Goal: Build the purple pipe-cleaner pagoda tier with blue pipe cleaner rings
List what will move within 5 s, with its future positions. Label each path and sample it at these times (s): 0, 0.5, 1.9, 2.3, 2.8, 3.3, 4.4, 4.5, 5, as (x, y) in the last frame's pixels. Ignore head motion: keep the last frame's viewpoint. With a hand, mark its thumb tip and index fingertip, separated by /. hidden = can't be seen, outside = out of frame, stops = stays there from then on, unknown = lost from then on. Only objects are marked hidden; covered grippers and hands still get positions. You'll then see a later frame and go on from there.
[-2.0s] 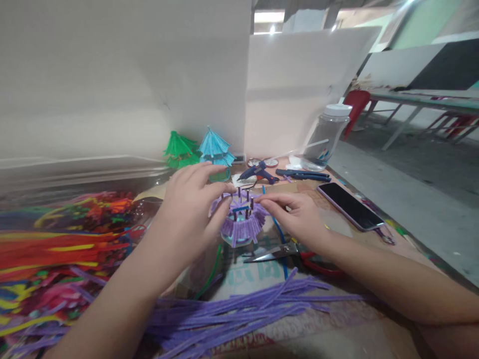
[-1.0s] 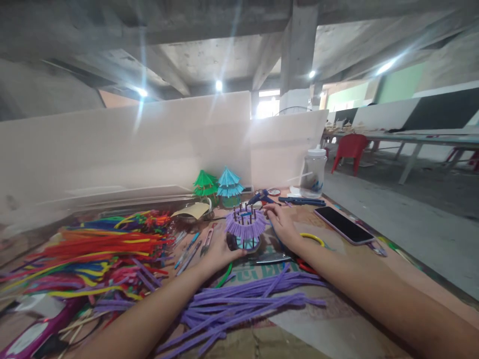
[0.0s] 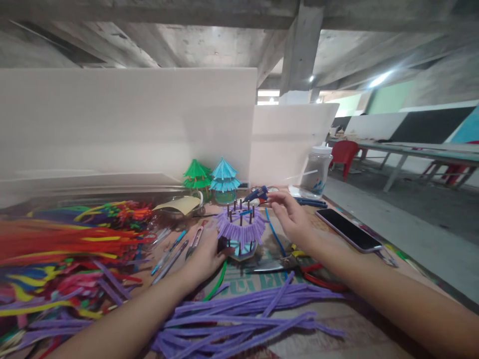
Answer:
left hand: (230, 247)/(231, 223) (228, 247)/(232, 222) (228, 247)/(233, 224) (227, 247)/(232, 226) (224, 245)/(232, 234) (225, 246)/(231, 235) (224, 246)/(231, 236) (225, 245)/(230, 234) (221, 244)/(234, 226)
right hand: (273, 203)/(267, 198) (259, 212)/(241, 212) (257, 216)/(241, 216) (261, 205)/(256, 209) (251, 216)/(246, 215) (253, 221)/(246, 223) (257, 210)/(262, 216) (260, 206)/(264, 213) (261, 215)/(250, 217)

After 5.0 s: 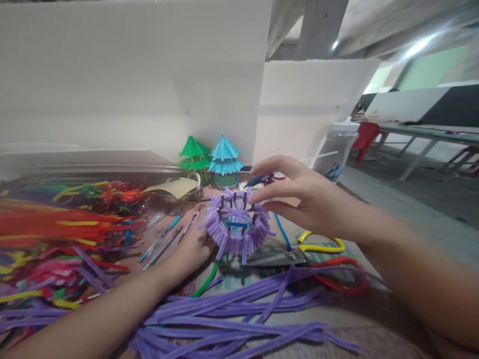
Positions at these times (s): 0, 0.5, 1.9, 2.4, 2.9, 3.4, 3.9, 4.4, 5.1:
left hand: (217, 232)/(233, 213) (216, 234)/(234, 215) (217, 233)/(228, 227) (222, 231)/(229, 224) (222, 232)/(227, 223) (222, 234)/(228, 224) (221, 233)/(226, 227) (222, 234)/(229, 223) (212, 233)/(222, 215)
right hand: (266, 204)/(251, 206) (258, 215)/(240, 220) unknown

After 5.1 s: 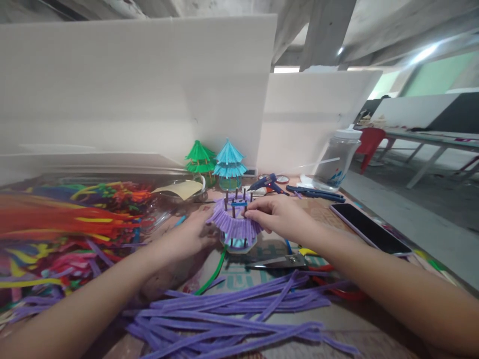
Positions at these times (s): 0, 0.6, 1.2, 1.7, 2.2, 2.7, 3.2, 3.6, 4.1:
left hand: (216, 234)/(225, 217) (233, 189)/(241, 187) (234, 202)/(242, 205) (237, 204)/(242, 208) (229, 199)/(238, 200) (230, 203)/(240, 208) (229, 203)/(239, 206) (227, 196)/(237, 192) (233, 201)/(239, 195)
right hand: (245, 214)/(241, 221) (244, 214)/(244, 224) (244, 214)/(243, 224) (243, 214)/(243, 224) (244, 214)/(244, 224) (244, 214)/(245, 225) (244, 214)/(246, 224) (273, 184)/(266, 194) (298, 191)/(296, 186)

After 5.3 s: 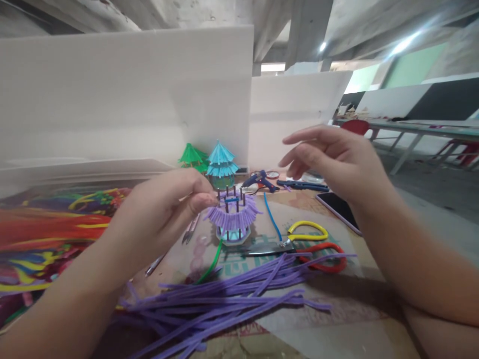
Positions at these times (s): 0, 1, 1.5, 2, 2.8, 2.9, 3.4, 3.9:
long blue pipe cleaner: (275, 226) (278, 230) (281, 217) (291, 178) (275, 173) (276, 173) (248, 199) (243, 195)
left hand: (212, 196)/(207, 210) (231, 210)/(226, 181) (225, 216)/(221, 178) (209, 203)/(215, 174) (229, 201)/(235, 195) (232, 198)/(236, 194) (230, 196)/(235, 179) (228, 196)/(232, 193)
right hand: (292, 150)/(282, 147) (277, 216)/(272, 219) (292, 200)/(289, 204) (309, 172)/(304, 176) (293, 171)/(289, 171) (290, 174)/(284, 175) (252, 227)/(258, 235) (255, 195)/(248, 195)

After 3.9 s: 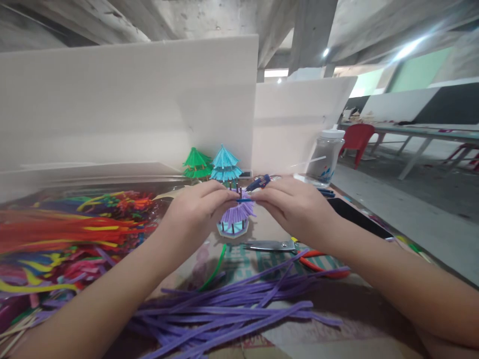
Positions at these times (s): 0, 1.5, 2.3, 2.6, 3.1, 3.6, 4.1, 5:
long blue pipe cleaner: (248, 200) (242, 193) (239, 196) stops
left hand: (232, 201)/(236, 198) (233, 208)/(225, 175) (238, 210)/(229, 178) (233, 204)/(230, 185) (225, 198)/(231, 199) stops
right hand: (259, 201)/(252, 201) (252, 193)/(240, 192) (250, 195)/(239, 197) (251, 195)/(239, 197) (249, 195)/(239, 197) (249, 196)/(242, 197) stops

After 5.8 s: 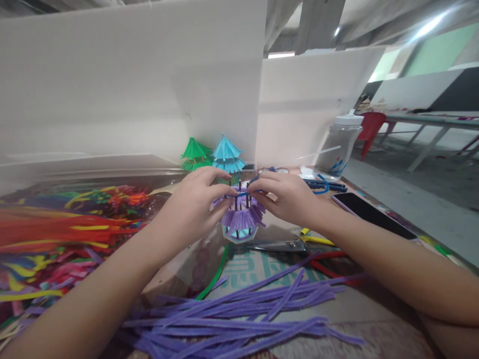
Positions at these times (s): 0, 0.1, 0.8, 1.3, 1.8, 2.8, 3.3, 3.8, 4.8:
long blue pipe cleaner: (246, 193) (246, 193) (246, 193) (245, 193) (245, 189) (241, 194) (242, 195) (244, 192) (349, 179)
left hand: (229, 198)/(236, 196) (229, 198)/(236, 196) (230, 198)/(237, 196) (229, 198)/(235, 196) (227, 197)/(234, 190) (227, 195)/(234, 193) (230, 196)/(236, 195) (232, 198)/(238, 193) (249, 205)/(255, 206)
right hand: (254, 191)/(249, 195) (253, 191)/(249, 195) (254, 189)/(249, 193) (253, 190)/(246, 193) (255, 186)/(248, 188) (252, 191)/(243, 194) (251, 191)/(243, 194) (254, 192)/(248, 193) (258, 201)/(256, 205)

